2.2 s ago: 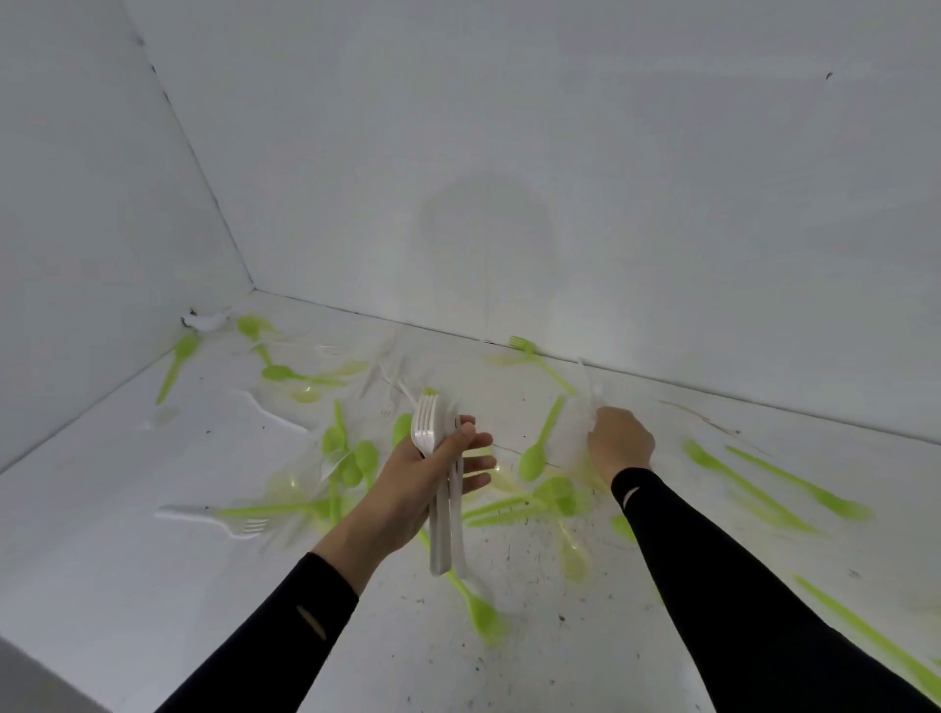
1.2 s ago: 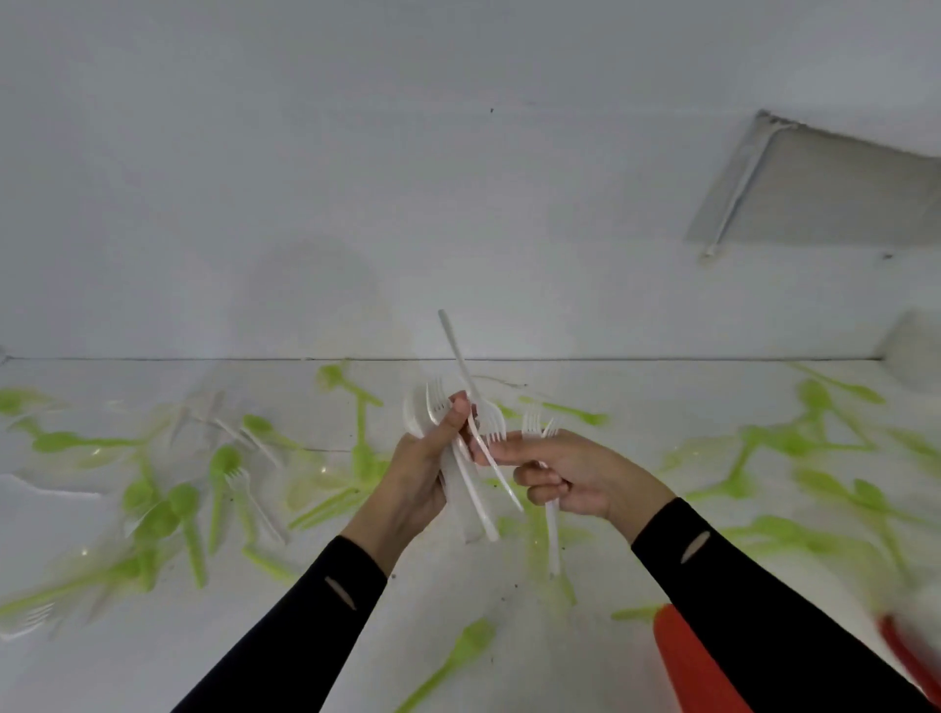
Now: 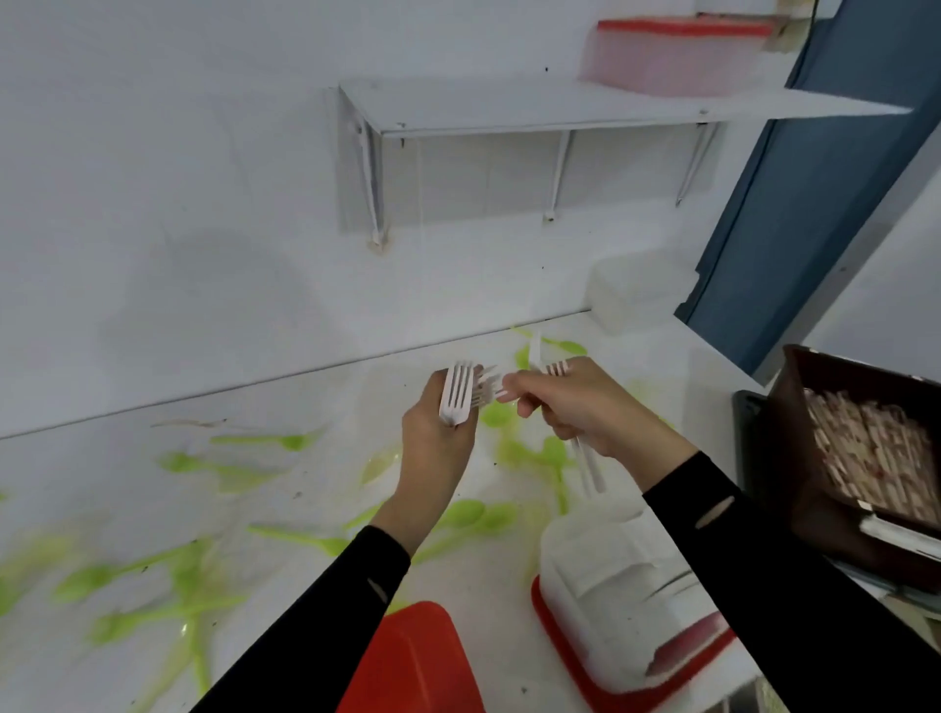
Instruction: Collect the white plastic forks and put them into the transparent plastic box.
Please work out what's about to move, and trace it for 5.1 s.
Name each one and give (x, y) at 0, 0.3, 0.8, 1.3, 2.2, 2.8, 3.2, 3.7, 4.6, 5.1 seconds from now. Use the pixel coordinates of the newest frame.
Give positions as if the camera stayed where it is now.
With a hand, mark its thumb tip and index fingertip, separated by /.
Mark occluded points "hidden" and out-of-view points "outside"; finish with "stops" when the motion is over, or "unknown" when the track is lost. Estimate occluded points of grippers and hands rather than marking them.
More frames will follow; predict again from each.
bunch of white plastic forks: (459, 404) (472, 383) (563, 356) (594, 375) (599, 386) (591, 389) (595, 388) (606, 387) (612, 387) (597, 389)
small bunch of white plastic forks: (566, 412) (579, 383) (623, 321) (632, 352) (630, 382) (626, 390) (655, 390) (659, 387) (642, 380) (617, 354)
left hand: (471, 398)/(472, 379) (508, 369)/(504, 354) (580, 315)/(582, 316) (607, 336)/(607, 346) (606, 343)/(606, 352) (607, 353)/(602, 361) (607, 353)/(598, 368) (615, 344)/(612, 355) (626, 352)/(628, 354) (613, 352)/(609, 349)
right hand: (508, 385)/(503, 399) (519, 344)/(518, 364) (613, 316)/(590, 300) (622, 346)/(618, 339) (622, 346)/(616, 347) (621, 354)/(608, 355) (630, 365)/(609, 363) (626, 358)/(616, 350) (624, 341)/(622, 340) (618, 353)/(609, 341)

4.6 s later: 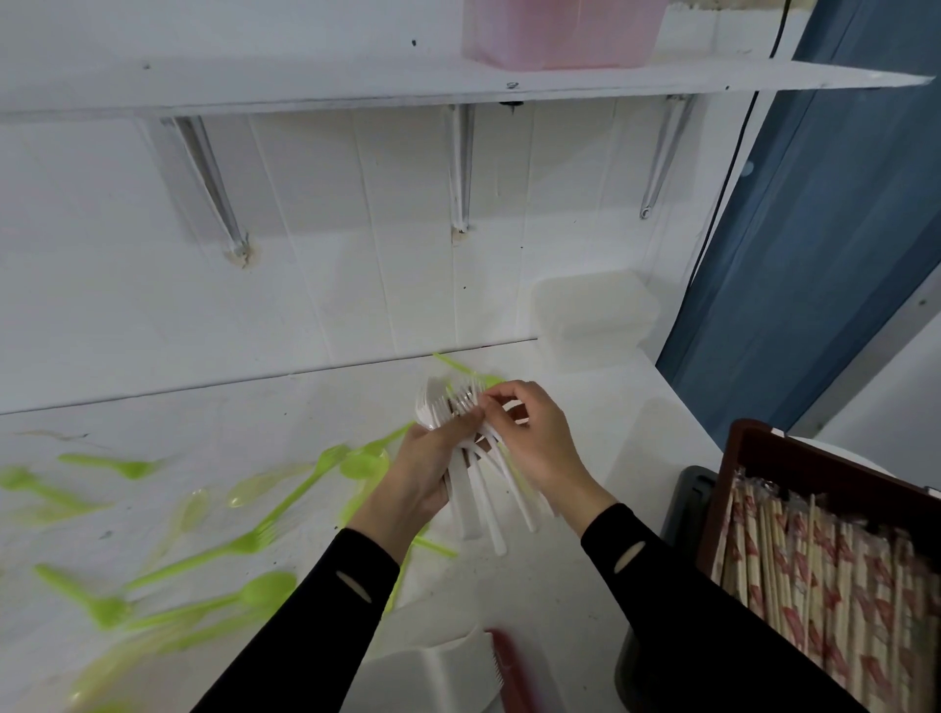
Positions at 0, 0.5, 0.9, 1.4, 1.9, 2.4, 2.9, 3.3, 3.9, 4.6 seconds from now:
bunch of white plastic forks: (459, 459) (445, 457) (443, 460) (444, 460) (439, 453) (434, 454) (435, 452) (454, 451) (459, 455) (426, 420)
small bunch of white plastic forks: (503, 453) (485, 413) (493, 442) (490, 445) (478, 453) (474, 419) (475, 452) (481, 446) (469, 455) (427, 420)
left hand: (482, 415)/(494, 415) (468, 412)/(474, 405) (468, 406)/(473, 407) (461, 402)/(467, 413) (424, 382)/(453, 402) (425, 386)/(450, 397) (400, 383)/(433, 397) (427, 379)/(464, 386) (431, 373)/(475, 389) (434, 379)/(441, 385)
right hand: (487, 397)/(484, 396) (486, 411)/(479, 393) (476, 407)/(467, 392) (475, 428)/(469, 406) (455, 433)/(450, 410) (481, 417)/(462, 399) (457, 441)/(446, 417) (460, 426)/(453, 403) (455, 438)/(439, 401) (446, 455)/(459, 411)

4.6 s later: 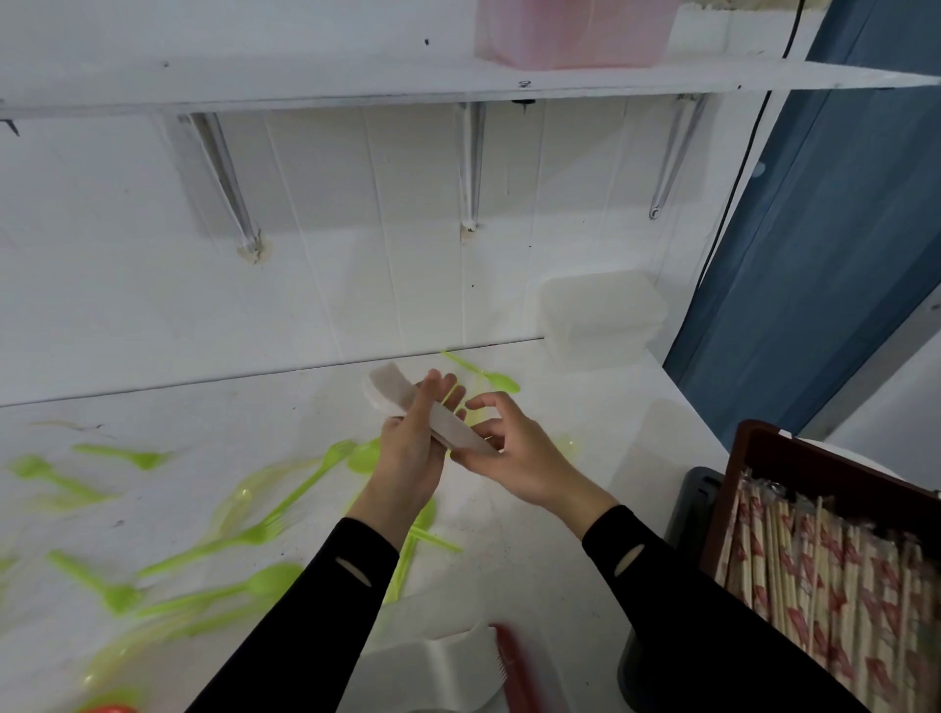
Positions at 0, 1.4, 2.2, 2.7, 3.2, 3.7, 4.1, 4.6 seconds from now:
bunch of white plastic forks: (434, 416) outside outside outside hidden hidden hidden hidden
small bunch of white plastic forks: (434, 416) outside outside hidden hidden hidden hidden hidden
left hand: (442, 375)/(448, 382) outside/(478, 708) outside/(445, 691) (114, 648)/(120, 659) outside outside outside outside
right hand: (452, 451)/(466, 407) (430, 481)/(434, 460) (441, 507)/(446, 504) (214, 571)/(215, 565) outside outside outside outside

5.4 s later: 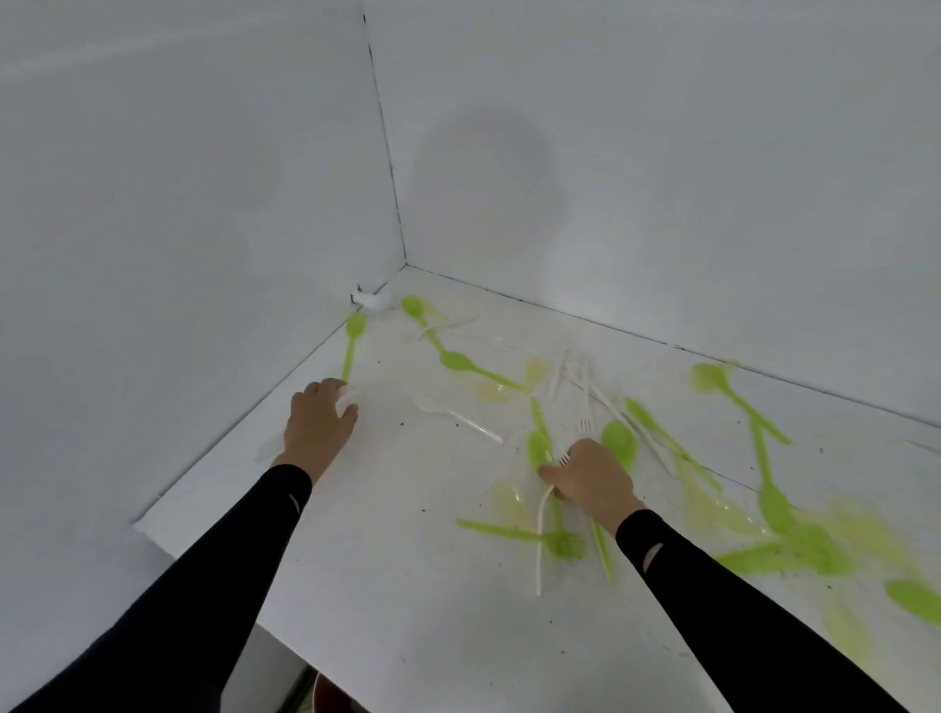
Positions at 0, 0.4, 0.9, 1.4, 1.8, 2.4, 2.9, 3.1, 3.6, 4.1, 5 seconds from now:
white plastic fork: (338, 400) (354, 395) (413, 388) (394, 324) (399, 326) (396, 301) (519, 337) (521, 342) (565, 324) (562, 329) (591, 291)
white plastic fork: (462, 419) (462, 419) (458, 419) (395, 321) (400, 323) (398, 297) (519, 337) (521, 341) hidden hidden hidden
bunch of white plastic forks: (559, 485) (590, 451) (606, 392) (552, 370) (510, 350) (556, 320) (610, 300) (641, 384) (635, 414) (697, 395) (705, 367)
left hand: (353, 407)/(340, 392) (364, 394)/(347, 398) (437, 395)/(411, 412) (402, 327)/(396, 341) (403, 331)/(396, 326) (422, 281)/(419, 285) (570, 302)/(569, 311) (560, 318)/(553, 324) (581, 336)/(554, 325) (565, 347)/(554, 330) (595, 298)/(597, 282)
right hand: (546, 473)/(567, 478) (585, 405)/(594, 415) (599, 376)/(597, 381) (552, 360)/(552, 363) (512, 341)/(512, 323) (538, 302)/(542, 306) (581, 282)/(589, 302) (618, 371)/(638, 382) (641, 399)/(650, 400) (706, 386)/(712, 392) (682, 356)/(696, 378)

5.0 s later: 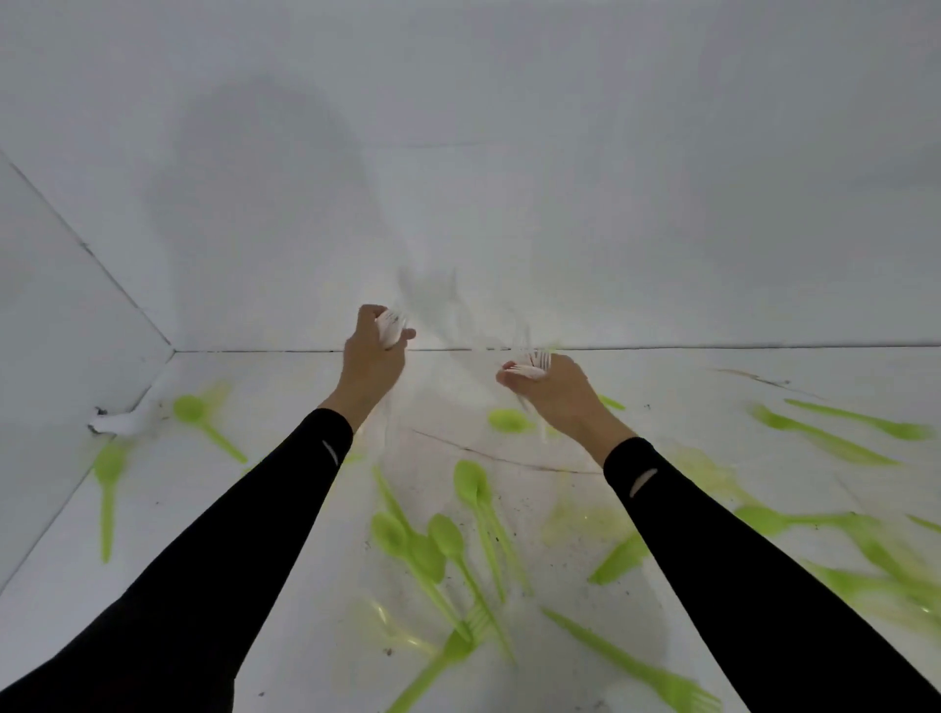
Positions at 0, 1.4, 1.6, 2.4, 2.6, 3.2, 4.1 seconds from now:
white plastic fork: (388, 331) outside outside outside outside outside outside
bunch of white plastic forks: (529, 368) outside outside outside outside outside outside
left hand: (396, 336)/(391, 318) outside outside outside outside outside outside
right hand: (499, 375)/(520, 390) outside outside outside outside outside outside

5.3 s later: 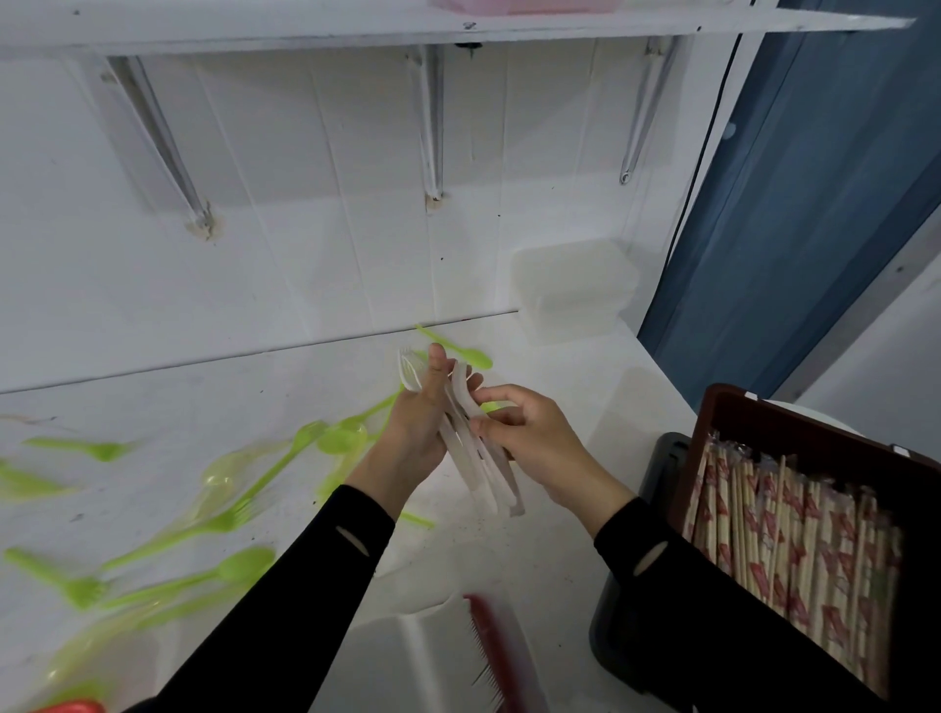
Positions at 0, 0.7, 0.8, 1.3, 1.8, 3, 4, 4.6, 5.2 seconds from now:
white plastic fork: (448, 434) (451, 436) (449, 431) (430, 429) (445, 423) (447, 426) (420, 427) (442, 428) (469, 413)
bunch of white plastic forks: (488, 438) (484, 440) (489, 437) (499, 419) (492, 418) (492, 405) (505, 400) (483, 395) (472, 413)
left hand: (441, 347)/(466, 369) (445, 356)/(468, 376) (444, 354)/(478, 377) (430, 378)/(444, 382) (457, 366)/(475, 376) (448, 355)/(470, 377) (459, 361)/(458, 373) (419, 346)/(460, 362) (430, 343)/(489, 372)
right hand: (471, 418)/(468, 397) (459, 426)/(470, 400) (469, 426)/(470, 400) (483, 413)/(476, 390) (476, 406)/(477, 378) (489, 402)/(483, 364) (502, 401)/(493, 366) (481, 394)/(477, 355) (469, 418)/(460, 365)

